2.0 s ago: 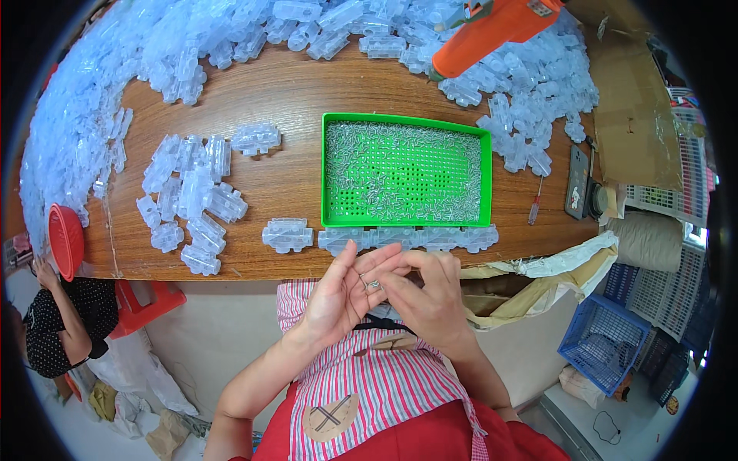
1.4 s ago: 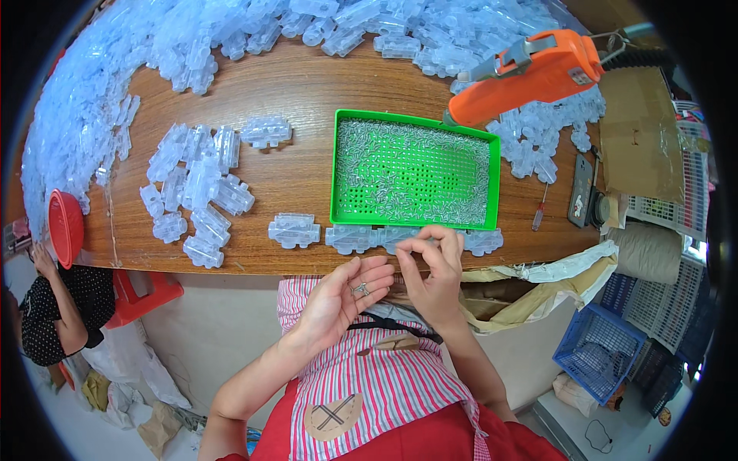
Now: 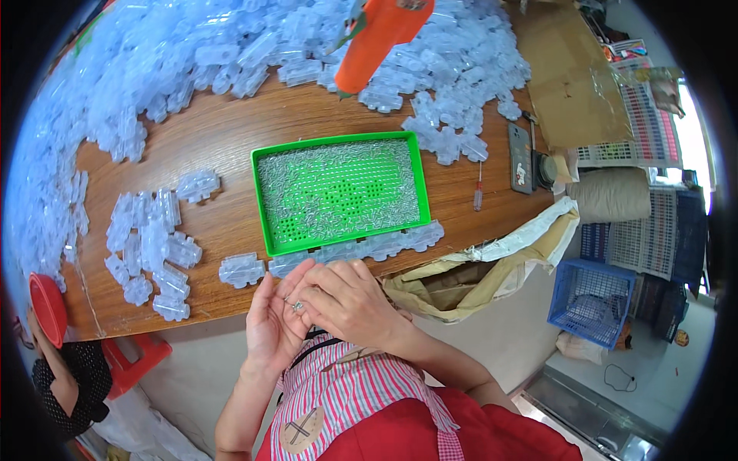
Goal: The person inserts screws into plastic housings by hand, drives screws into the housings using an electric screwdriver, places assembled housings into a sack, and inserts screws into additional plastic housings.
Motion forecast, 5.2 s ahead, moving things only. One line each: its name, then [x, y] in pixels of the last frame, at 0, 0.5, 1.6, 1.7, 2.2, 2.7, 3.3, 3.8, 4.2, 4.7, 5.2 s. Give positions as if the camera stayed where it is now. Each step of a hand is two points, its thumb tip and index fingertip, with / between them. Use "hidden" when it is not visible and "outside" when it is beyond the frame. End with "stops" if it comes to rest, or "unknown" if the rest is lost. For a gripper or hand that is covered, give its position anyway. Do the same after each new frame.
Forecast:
left hand: [266, 277]/[308, 264] [311, 296]/[322, 293] [291, 277]/[312, 273] [282, 276]/[311, 274] [267, 276]/[311, 261] [280, 288]/[300, 277] [290, 287]/[305, 295] [287, 283]/[301, 295] [288, 283]/[305, 294] [300, 299]/[315, 293] [294, 302]/[311, 293]
right hand: [310, 309]/[308, 298] [326, 295]/[328, 286] [329, 263]/[328, 255] [336, 261]/[335, 255] [320, 309]/[314, 299] [311, 303]/[306, 291] [316, 298]/[314, 290] [309, 303]/[313, 293] [320, 299]/[323, 297] [332, 280]/[328, 275] [320, 292]/[307, 283]

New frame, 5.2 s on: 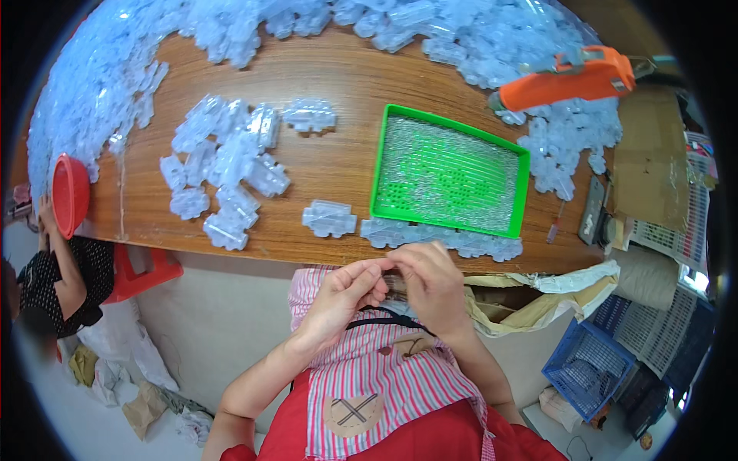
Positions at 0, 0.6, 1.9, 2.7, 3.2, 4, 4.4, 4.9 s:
left hand: [370, 269]/[386, 264] [365, 239]/[365, 251] [371, 261]/[385, 251] [370, 264]/[384, 263] [367, 262]/[379, 270] [373, 256]/[380, 282] [369, 255]/[383, 278] [340, 249]/[368, 247]
right hand: [403, 267]/[396, 254] [386, 264]/[387, 242] [398, 252]/[400, 242] [401, 269]/[402, 257] [383, 275]/[387, 269] [387, 280]/[390, 266] [391, 266]/[391, 259] [387, 238]/[382, 228]

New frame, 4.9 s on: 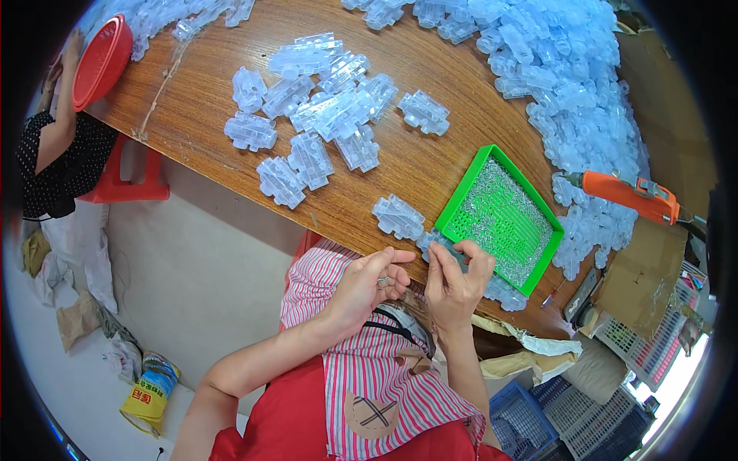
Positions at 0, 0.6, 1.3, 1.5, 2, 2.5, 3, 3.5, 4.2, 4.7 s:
handful of small silver screws: [384, 282] [384, 280] [399, 279] [400, 278] [368, 271] [375, 271] [398, 279] hidden hidden [349, 265]
left hand: [387, 250]/[409, 257] [383, 245]/[413, 256] [382, 235]/[428, 245] [383, 232]/[427, 242] [355, 237]/[389, 235] [356, 231]/[398, 233] [377, 232]/[424, 238] [403, 261]/[421, 269] [355, 232]/[372, 244] [347, 228]/[372, 241]
right hand: [432, 257]/[435, 246] [436, 263]/[440, 249] [414, 283]/[423, 274] [420, 281]/[428, 274] [422, 247]/[425, 238] [434, 256]/[439, 245] [412, 279]/[420, 271] [422, 277]/[429, 264] [404, 243]/[409, 233] [408, 245]/[408, 232]

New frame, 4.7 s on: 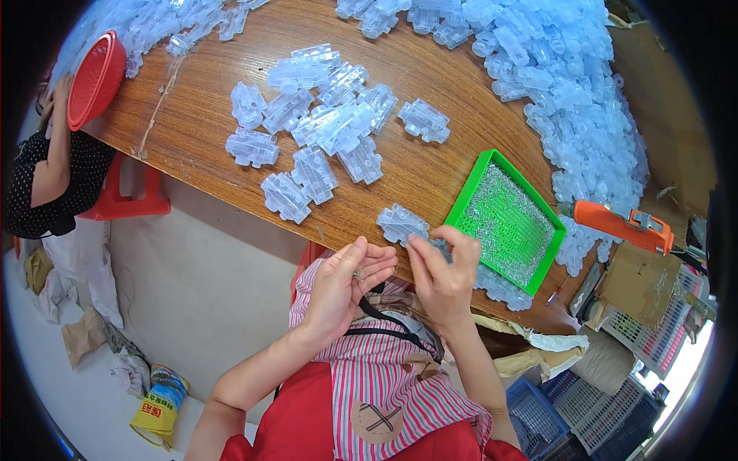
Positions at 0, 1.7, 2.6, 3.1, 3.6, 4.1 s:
handful of small silver screws: [357, 274] hidden hidden [366, 252] hidden hidden
left hand: [354, 239]/[378, 249] [394, 258]/[403, 270] [348, 232]/[361, 254] [362, 213]/[391, 225] [529, 199]/[523, 189] [501, 192]/[535, 179]
right hand: [414, 252]/[414, 240] [415, 279]/[419, 267] [396, 233]/[397, 222] [435, 262]/[445, 266] [526, 321]/[513, 324] [522, 318]/[518, 321]

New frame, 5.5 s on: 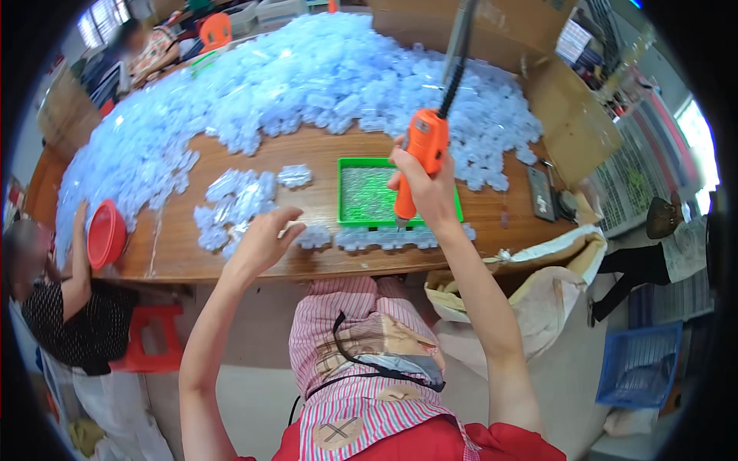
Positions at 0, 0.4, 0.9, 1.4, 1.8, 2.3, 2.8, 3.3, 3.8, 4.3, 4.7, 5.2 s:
orange electric screwdriver: [421, 161] [396, 171] [388, 156] [427, 196] [391, 219] [396, 235] [389, 249] [416, 219] [401, 233] [392, 248] [393, 220] [397, 225]
clear plastic housing: [312, 236] [310, 244] [285, 265] [358, 300] [366, 295] [370, 293] [366, 290] [364, 292] [367, 284] [366, 282] [370, 281] [362, 289]
left hand: [301, 228]/[296, 213] [308, 260]/[302, 230] [291, 272]/[286, 249] [356, 296]/[363, 293] [365, 292]/[371, 295] [369, 291]/[372, 293] [365, 289]/[368, 289] [359, 292]/[364, 288] [369, 289]/[365, 285] [371, 289]/[364, 286] [375, 287]/[368, 286] [368, 291]/[361, 290]
right hand: [397, 151]/[398, 146] [368, 178]/[388, 145] [360, 177]/[371, 144] [435, 200]/[399, 200] [397, 227]/[364, 222] [391, 254]/[365, 238] [369, 276]/[353, 251] [442, 241]/[378, 212] [414, 255]/[366, 228] [386, 262]/[357, 240] [415, 229]/[362, 214] [411, 238]/[368, 216]

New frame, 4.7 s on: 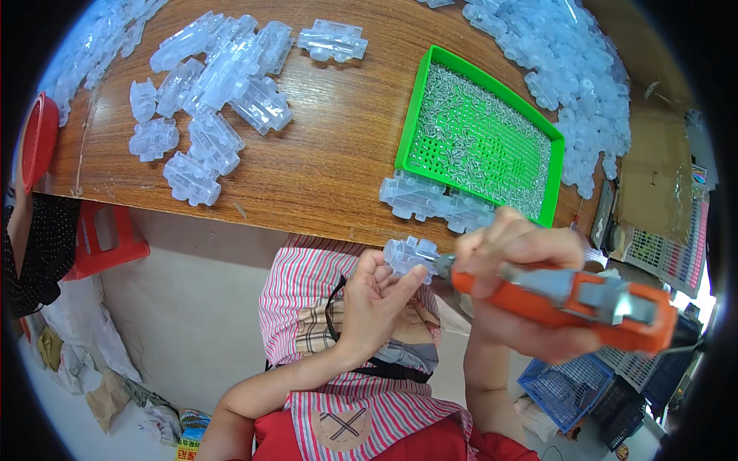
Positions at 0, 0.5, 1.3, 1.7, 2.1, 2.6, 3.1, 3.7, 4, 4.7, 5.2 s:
orange electric screwdriver: [565, 300] [564, 310] [533, 334] [631, 304] [615, 304] [617, 288] [608, 284] [618, 294] [609, 291] [564, 309] [531, 324]
clear plastic housing: [412, 258] [396, 266] [396, 266] [373, 257] [399, 105] [316, 27] [377, 74] [372, 66] stops
clear plastic housing: [412, 196] [412, 196] [412, 196] [412, 196] [412, 196] [412, 196] [412, 196] [412, 196] [405, 210] [398, 265] [405, 267]
clear plastic housing: [332, 40] [332, 40] [332, 40] [332, 40] [332, 40] [246, 28] [240, 39] stops
left hand: [418, 273]/[403, 262] [405, 276]/[391, 261] [409, 275]/[391, 267] [382, 278]/[360, 248] [390, 122]/[385, 81] [316, 50]/[295, 21] [384, 86]/[352, 69] [415, 223]/[375, 170] [402, 223]/[377, 185] [406, 275]/[398, 266] [414, 279]/[397, 275]
right hand: [596, 374]/[519, 245] [584, 384]/[530, 259] [511, 406]/[463, 280] [655, 360]/[613, 250] [634, 345]/[586, 249] [633, 327]/[585, 239] [621, 313]/[573, 238] [627, 361]/[584, 236] [618, 362]/[575, 236] [589, 383]/[528, 267] [541, 412]/[491, 284]

